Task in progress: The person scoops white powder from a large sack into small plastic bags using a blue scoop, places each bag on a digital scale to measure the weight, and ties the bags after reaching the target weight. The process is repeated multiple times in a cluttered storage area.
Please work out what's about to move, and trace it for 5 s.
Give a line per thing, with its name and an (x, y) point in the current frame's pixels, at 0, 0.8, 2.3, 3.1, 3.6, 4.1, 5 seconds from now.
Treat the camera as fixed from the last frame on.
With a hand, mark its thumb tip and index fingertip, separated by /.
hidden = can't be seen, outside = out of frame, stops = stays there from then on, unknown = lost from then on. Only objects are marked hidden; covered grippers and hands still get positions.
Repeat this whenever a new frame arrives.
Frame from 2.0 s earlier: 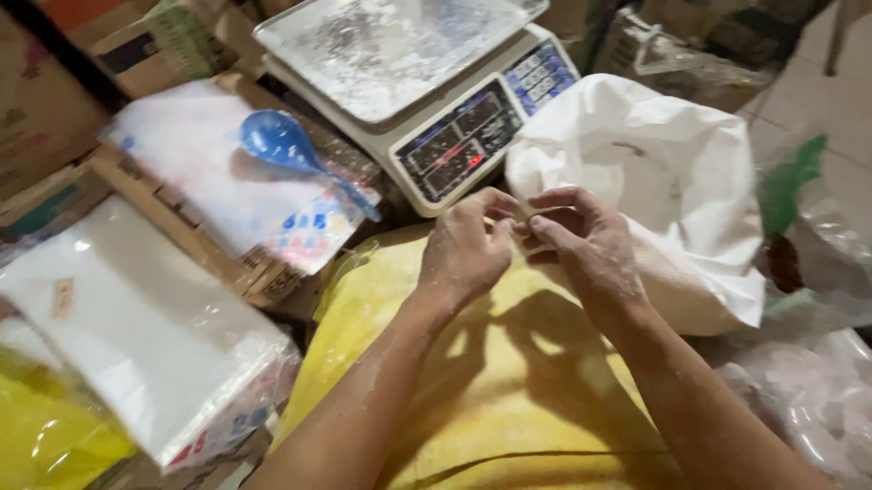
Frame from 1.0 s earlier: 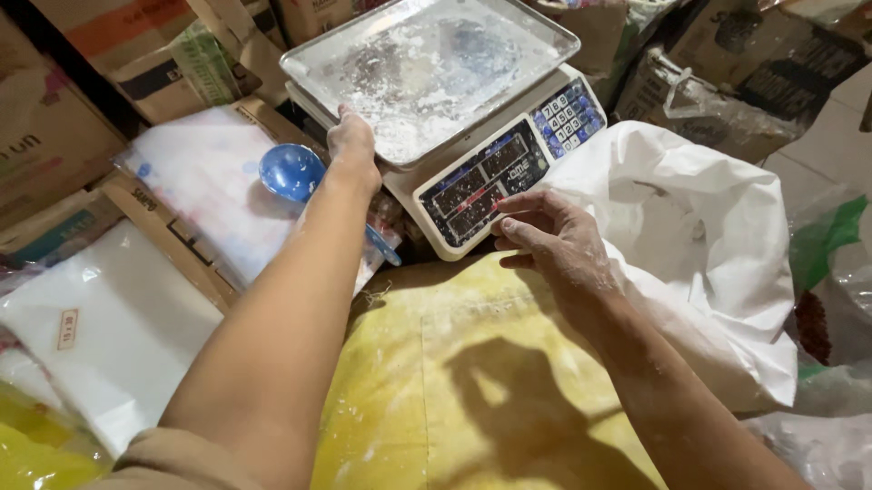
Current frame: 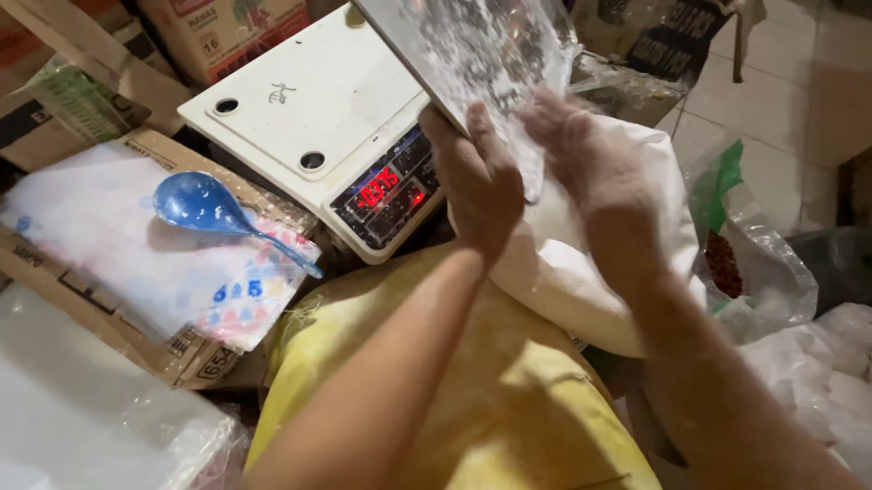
metal scale tray: (477, 61) (522, 82) (543, 115) (558, 114) (600, 105) (590, 108) (292, 53)
left hand: (468, 106)/(454, 93) (514, 164)/(492, 139) (511, 169)/(492, 147) (513, 150)/(493, 127) (552, 151)/(527, 131) (522, 141)/(506, 127) (249, 103)/(259, 118)
right hand: (602, 133)/(567, 117) (552, 191)/(520, 184) (548, 188)/(537, 168) (547, 222)/(532, 200) (574, 207)/(562, 200) (610, 190)/(595, 193) (363, 110)/(386, 92)

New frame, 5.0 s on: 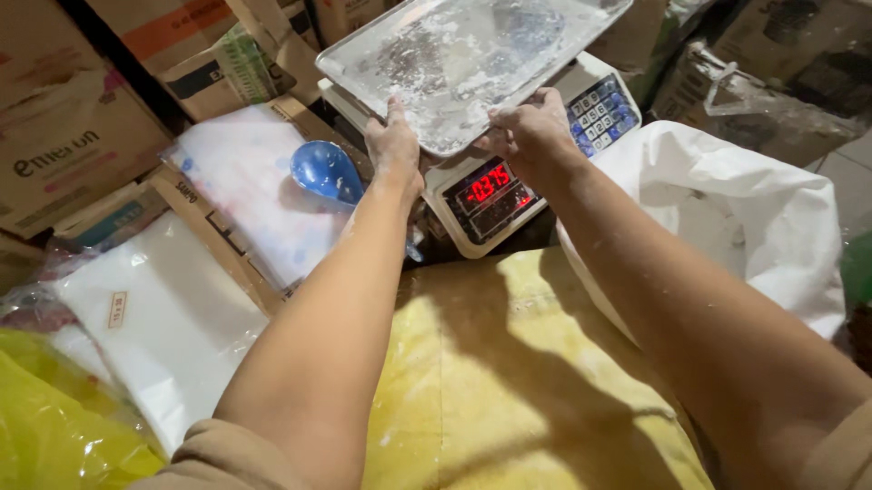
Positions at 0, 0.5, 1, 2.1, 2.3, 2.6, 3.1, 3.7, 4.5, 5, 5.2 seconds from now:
left hand: (394, 93)/(397, 107) (389, 86)/(384, 103) (399, 111)/(389, 121) (547, 197)/(536, 145) (565, 206)/(562, 163) (589, 221)/(592, 212) (660, 155)/(675, 95) (792, 237)/(779, 236) (363, 237)/(341, 199) (306, 246)/(318, 250) (331, 257)/(324, 262)
right hand: (500, 113)/(524, 97) (493, 111)/(515, 95) (479, 117)/(483, 119) (580, 207)/(554, 197) (577, 211)/(554, 198) (592, 216)/(574, 204) (706, 205)/(688, 188) (824, 223)/(795, 233) (447, 231)/(447, 211) (365, 253)/(359, 243) (356, 255)/(361, 247)

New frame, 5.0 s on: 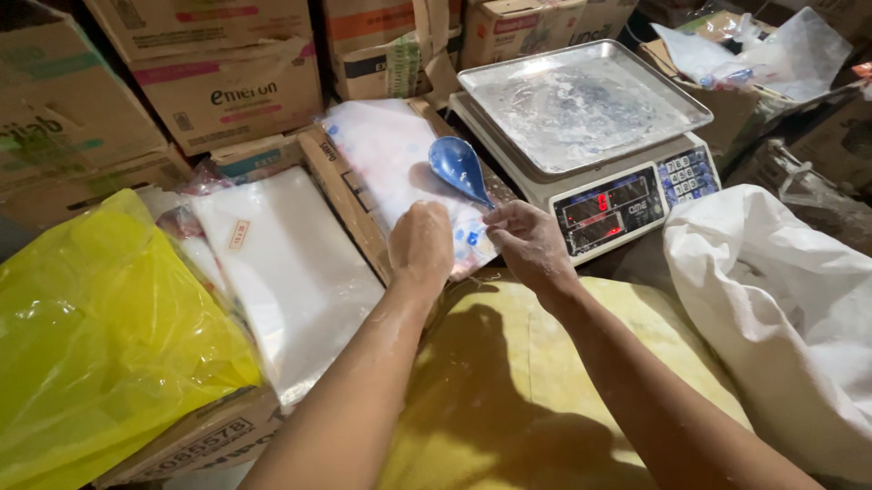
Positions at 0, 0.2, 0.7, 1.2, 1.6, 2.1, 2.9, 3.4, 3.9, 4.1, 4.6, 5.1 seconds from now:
small clear plastic bag: hidden hidden (486, 261) (554, 235) (644, 239) (682, 217) (709, 221) (681, 233) (639, 226) (616, 226) (592, 235) (593, 229)
large white sack: (777, 320) (777, 320) (777, 320) (777, 320) (777, 320) (777, 320) (777, 320) (777, 320) (777, 320) (777, 320) (774, 348) (770, 349)
left hand: (432, 218)/(437, 225) (455, 230)/(447, 233) (512, 229)/(505, 240) (534, 212)/(541, 214) (615, 196)/(633, 205) (703, 234)/(686, 194) (737, 257)/(721, 241) (682, 250)/(688, 216) (662, 246)/(651, 215) (682, 241)/(642, 216) (714, 279)/(636, 279) (703, 242)/(653, 241)
right hand: (490, 232)/(485, 223) (483, 231)/(484, 228) (505, 250)/(502, 248) (604, 230)/(586, 227) (706, 230)/(666, 217) (719, 258)/(702, 250) (772, 268)/(757, 244) (769, 337)/(740, 333) (725, 358)/(689, 361) (742, 319)/(716, 356) (663, 341)/(669, 328) (699, 317)/(705, 311)

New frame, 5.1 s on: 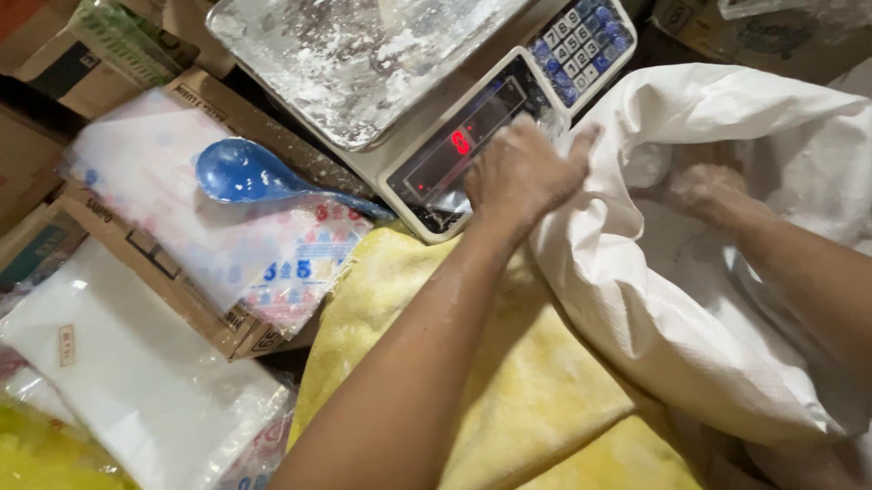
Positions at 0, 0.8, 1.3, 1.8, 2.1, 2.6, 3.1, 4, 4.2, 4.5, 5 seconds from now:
small clear plastic bag: (456, 170) (485, 129) (485, 109) (438, 174) (413, 188) (423, 179) (395, 205) (622, 175) (681, 172) (696, 172) (733, 228)
large translucent white scoop: hidden hidden hidden hidden hidden hidden hidden (725, 220) (754, 215) (832, 162) outside
large white sack: (708, 245) (692, 226) (701, 215) (694, 227) (684, 233) stops
left hand: (595, 146)/(542, 150) (577, 185)/(572, 188) (568, 160)/(574, 165) (575, 176)/(531, 210) (512, 177)/(512, 185) (515, 210)/(505, 187) (519, 205)/(508, 184) (570, 202)/(601, 144) (660, 171)/(670, 156) (718, 161)/(711, 166) (780, 165)/(792, 173)
right hand: (635, 196)/(645, 176) (589, 195)/(594, 183) (591, 198)/(588, 190) (628, 199)/(610, 196) (684, 224)/(655, 219) (612, 214)/(607, 194) (679, 232)/(666, 208) (824, 203)/(817, 193) (861, 202)/(857, 194) outside outside

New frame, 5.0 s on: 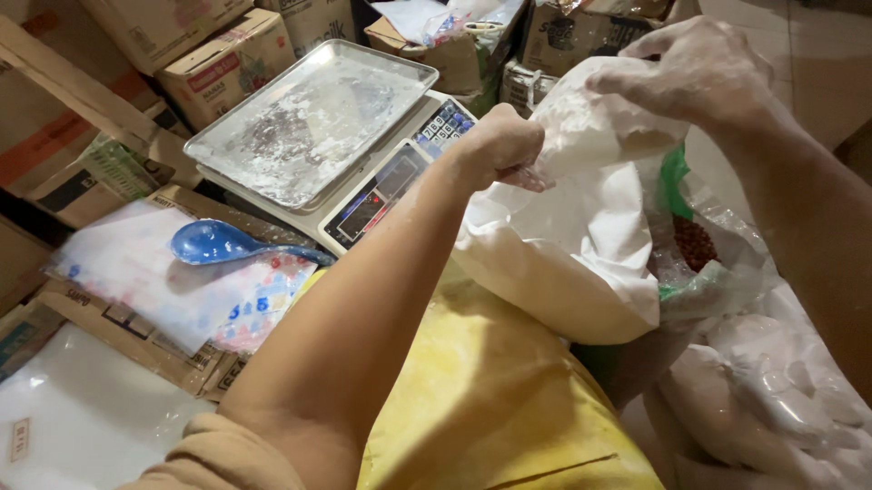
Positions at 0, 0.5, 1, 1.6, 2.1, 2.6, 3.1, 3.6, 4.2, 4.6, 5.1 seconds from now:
small clear plastic bag: (525, 193) (532, 203) (550, 210) (558, 206) (553, 209) (553, 209) (557, 204) (556, 206) (542, 196) (540, 191) (555, 210)
large translucent white scoop: (599, 120) (612, 107) (614, 108) (620, 92) (620, 88) (619, 83) (608, 89) (606, 87) (644, 102) hidden hidden
left hand: (529, 152)/(537, 155) (562, 143)/(565, 146) (564, 145)/(579, 142) (575, 136)/(590, 118) (568, 136)/(583, 109) (560, 134)/(563, 93) (558, 149)/(574, 103) (555, 150)/(569, 102) (539, 129)/(549, 105) (518, 141)/(535, 111) (537, 181)/(535, 186)
right hand: (595, 90)/(631, 61) (592, 87)/(636, 30) (597, 84)/(630, 25) (613, 72)/(660, 9) unknown

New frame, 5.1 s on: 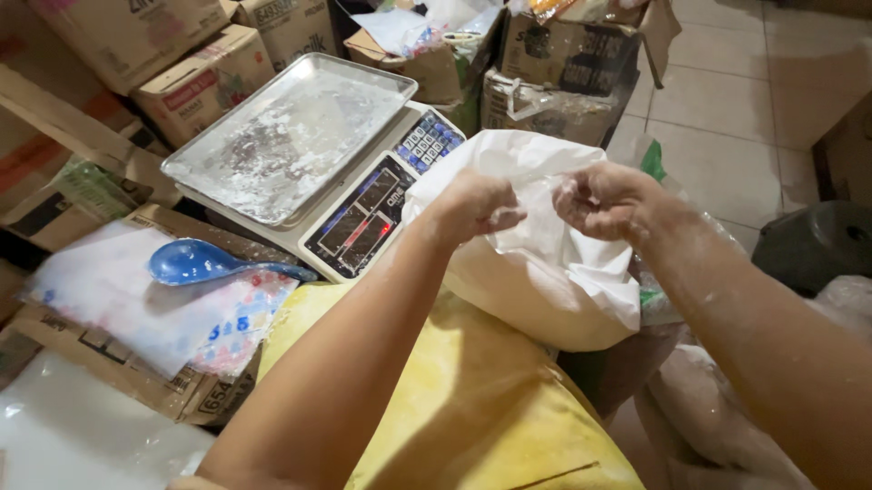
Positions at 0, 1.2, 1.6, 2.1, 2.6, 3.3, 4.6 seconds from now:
small clear plastic bag: (538, 218) (536, 124) (402, 9) (261, 46) (240, 78) (230, 81) (217, 74)
blue plastic scoop: (198, 263) (198, 263) (198, 263) (198, 263) (198, 263) (198, 263) (187, 247)
left hand: (518, 190)/(517, 195) (485, 60)/(474, 83) outside outside (186, 8)/(191, 31) outside/(161, 15) (125, 241)/(138, 245)
right hand: (560, 173)/(561, 182) (580, 9)/(608, 6) outside outside outside (390, 83)/(391, 90) (250, 267)/(242, 239)

